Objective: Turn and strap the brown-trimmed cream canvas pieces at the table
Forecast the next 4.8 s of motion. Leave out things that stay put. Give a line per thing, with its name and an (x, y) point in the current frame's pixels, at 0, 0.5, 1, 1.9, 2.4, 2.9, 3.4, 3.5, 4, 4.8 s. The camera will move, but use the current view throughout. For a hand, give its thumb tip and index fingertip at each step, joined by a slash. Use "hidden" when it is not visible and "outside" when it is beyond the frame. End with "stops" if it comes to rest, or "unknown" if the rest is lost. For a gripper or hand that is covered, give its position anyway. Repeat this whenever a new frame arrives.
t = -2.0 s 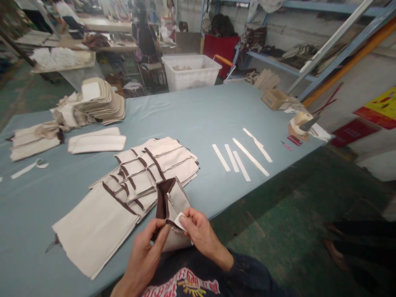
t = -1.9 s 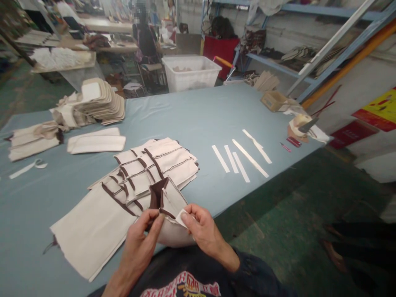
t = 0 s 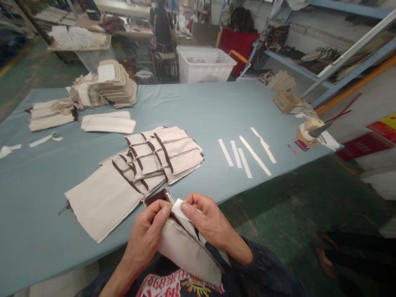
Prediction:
brown-trimmed cream canvas pouch: (183, 244) (187, 241) (184, 230) (171, 224) (167, 222) (165, 222) (163, 225) (163, 226) (158, 225) (154, 229)
white fabric strap: (183, 213) (185, 213) (183, 206) (173, 211) (172, 210) (170, 211) (170, 215) (169, 216) (162, 216) (167, 256)
left hand: (171, 205)/(170, 219) (180, 206)/(175, 223) (175, 212)/(176, 199) (165, 212)/(166, 221) (163, 209)/(167, 216) (162, 210)/(164, 218) (164, 210)/(160, 221) (163, 211)/(159, 222) (157, 209)/(156, 217) (142, 217)/(135, 224)
right hand: (178, 203)/(185, 214) (181, 207)/(188, 217) (182, 200)/(187, 210) (171, 206)/(177, 213) (171, 208)/(178, 213) (168, 209)/(176, 215) (166, 213)/(173, 219) (165, 215)/(171, 220) (162, 217)/(165, 221) (162, 200)/(155, 198)

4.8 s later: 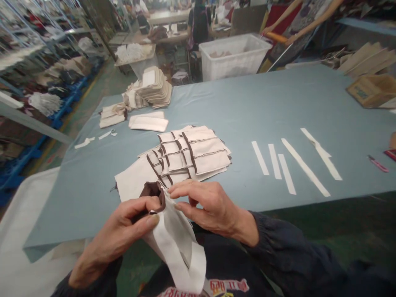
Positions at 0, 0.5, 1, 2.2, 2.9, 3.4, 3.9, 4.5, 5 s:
brown-trimmed cream canvas pouch: (168, 231) (157, 251) (113, 260) (166, 215) (169, 215) (169, 221) (172, 220) (175, 215) (175, 209)
white fabric strap: (178, 262) (163, 291) outside (173, 225) (176, 228) stops
left hand: (160, 215)/(154, 220) (146, 236)/(141, 246) (114, 240)/(108, 248) (167, 186)/(162, 196) (160, 191)/(163, 200) (166, 194)/(165, 203) (165, 195)/(168, 201) (162, 193)/(171, 192) (160, 191)/(169, 190)
right hand: (179, 204)/(173, 201) (151, 233)/(146, 231) (117, 235)/(122, 236) (173, 191)/(173, 190) (170, 190)/(170, 193) (173, 192)/(173, 193) (177, 194)/(175, 197) (172, 194)/(177, 195) (179, 193)/(176, 195)

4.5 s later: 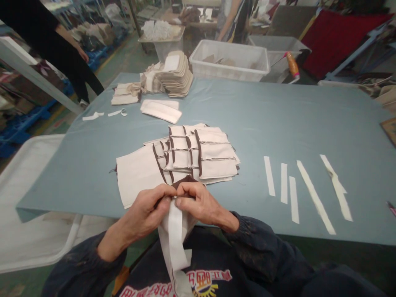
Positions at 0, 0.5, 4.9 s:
brown-trimmed cream canvas pouch: (139, 172) (139, 172) (127, 189)
left hand: (166, 197)/(176, 198) (164, 195)/(173, 196) (129, 201)/(130, 205)
right hand: (177, 202)/(181, 204) (184, 201)/(180, 204) (151, 183)/(150, 182)

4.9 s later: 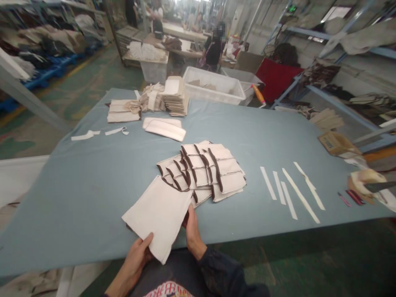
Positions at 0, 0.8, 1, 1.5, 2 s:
brown-trimmed cream canvas pouch: (158, 216) (177, 222) (198, 231) (259, 244) (266, 242)
left hand: (157, 231)/(156, 235) (174, 221)/(172, 206) (195, 227)/(193, 228) (244, 231)/(244, 238) (255, 237)/(255, 247)
right hand: (187, 206)/(178, 204) (199, 225)/(186, 220) (214, 223)/(204, 222) (254, 239)/(251, 231) (253, 233)/(256, 235)

